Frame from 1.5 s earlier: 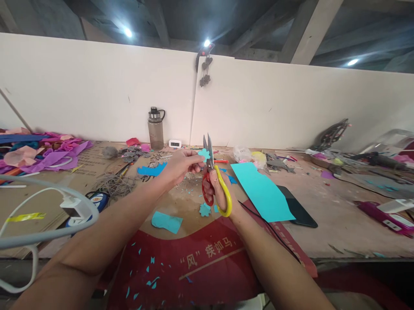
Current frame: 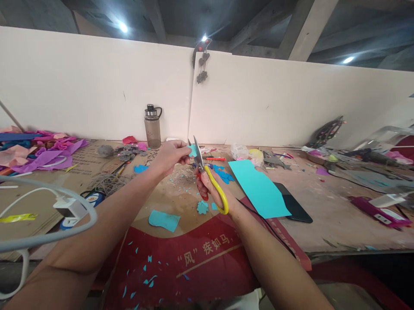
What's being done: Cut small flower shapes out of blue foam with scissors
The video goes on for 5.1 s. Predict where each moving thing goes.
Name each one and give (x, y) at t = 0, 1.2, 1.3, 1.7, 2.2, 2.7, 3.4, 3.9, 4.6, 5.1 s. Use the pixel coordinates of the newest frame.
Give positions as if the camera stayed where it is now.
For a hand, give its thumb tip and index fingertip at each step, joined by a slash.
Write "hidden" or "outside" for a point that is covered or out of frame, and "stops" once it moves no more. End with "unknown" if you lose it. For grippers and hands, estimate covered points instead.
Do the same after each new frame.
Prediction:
right hand: (200, 170)/(197, 176) (200, 171)/(196, 178) (200, 171)/(196, 178) (199, 171)/(196, 178) (201, 169)/(199, 177) (204, 167)/(199, 175) (208, 163)/(201, 171) (203, 167)/(198, 174) stops

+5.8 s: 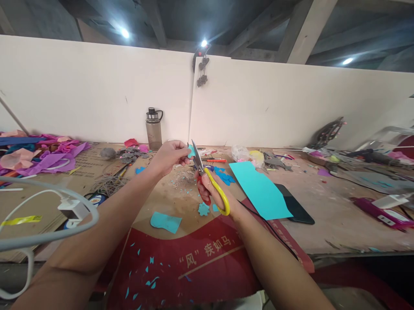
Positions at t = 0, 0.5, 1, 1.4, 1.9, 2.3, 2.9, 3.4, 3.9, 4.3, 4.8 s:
small turquoise foam flower: (191, 151) (192, 151) (191, 149) (191, 149) (191, 150) (191, 151) (191, 152) (193, 152) (195, 152) (198, 153) (201, 154)
left hand: (194, 153)/(187, 153) (194, 153)/(188, 154) (195, 150)/(185, 150) (194, 151)/(185, 149) (194, 152)/(187, 151) (194, 153)/(187, 151) (196, 154)/(188, 152) (194, 151)/(188, 154) (196, 153)/(189, 155) (200, 156)/(194, 159) (205, 159)/(197, 164)

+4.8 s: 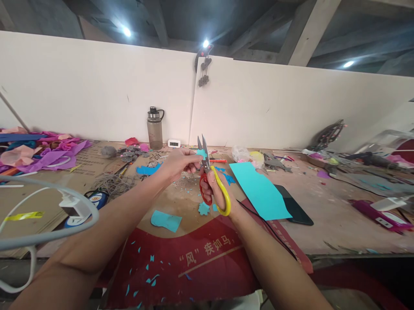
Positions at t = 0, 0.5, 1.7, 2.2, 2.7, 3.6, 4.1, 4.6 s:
scissors with red and yellow handles: (209, 173) (211, 172) (208, 166) (211, 168) (211, 168) (216, 163) stops
small turquoise foam flower: (202, 154) (194, 150) (187, 163) (190, 165) (191, 166) (193, 177) (209, 199) (205, 210)
left hand: (207, 159)/(198, 163) (198, 153)/(190, 155) (187, 161)/(185, 168) (192, 170)/(188, 175) (186, 161)/(187, 171) (191, 179)/(187, 180) (207, 200)/(203, 198) (182, 207)/(182, 202)
right hand: (206, 168)/(205, 179) (207, 165)/(203, 175) (189, 164)/(202, 161) (191, 166)/(203, 162) (191, 168)/(203, 163) (201, 157)/(210, 159) (202, 158)/(209, 157) unknown

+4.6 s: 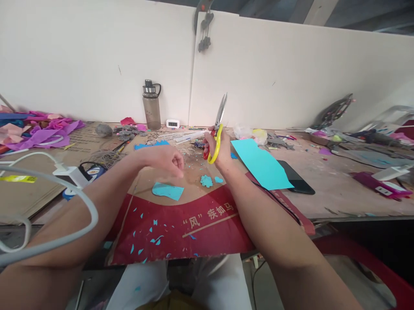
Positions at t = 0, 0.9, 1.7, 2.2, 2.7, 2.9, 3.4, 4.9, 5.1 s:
scissors with red and yellow handles: (215, 134) (211, 134) (193, 145) (188, 146) (187, 146) (187, 146) (187, 149) (202, 141) (202, 138)
turquoise foam strip: (168, 191) (178, 151) (164, 115) (170, 121) (171, 122) (171, 122) (170, 126) (169, 189) (169, 189)
small turquoise foam square: hidden hidden hidden hidden hidden hidden hidden (181, 149) (181, 138)
left hand: (182, 178)/(182, 174) (180, 160)/(179, 157) (171, 123)/(162, 125) (176, 128)/(167, 130) (177, 129)/(168, 130) (176, 129)/(168, 130) (176, 133)/(167, 133) (184, 154)/(176, 148) (186, 142)/(179, 139)

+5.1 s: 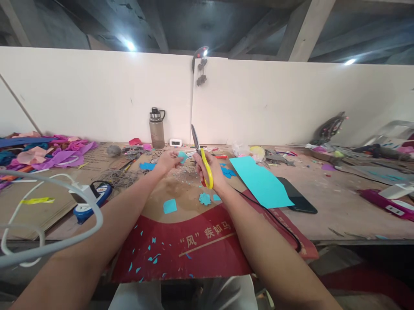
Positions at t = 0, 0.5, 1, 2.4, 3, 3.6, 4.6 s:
scissors with red and yellow handles: (201, 158) (194, 162) (192, 163) stops
small turquoise foam square: (182, 157) (175, 144) (178, 146) stops
left hand: (188, 160)/(181, 158) (181, 144)/(175, 145) (184, 144)/(176, 149) (184, 145)/(178, 149) (185, 145)/(178, 150) (182, 145)/(177, 148) (182, 147)/(174, 148)
right hand: (190, 149)/(194, 158) (184, 159)/(187, 163) (182, 160)/(187, 167) stops

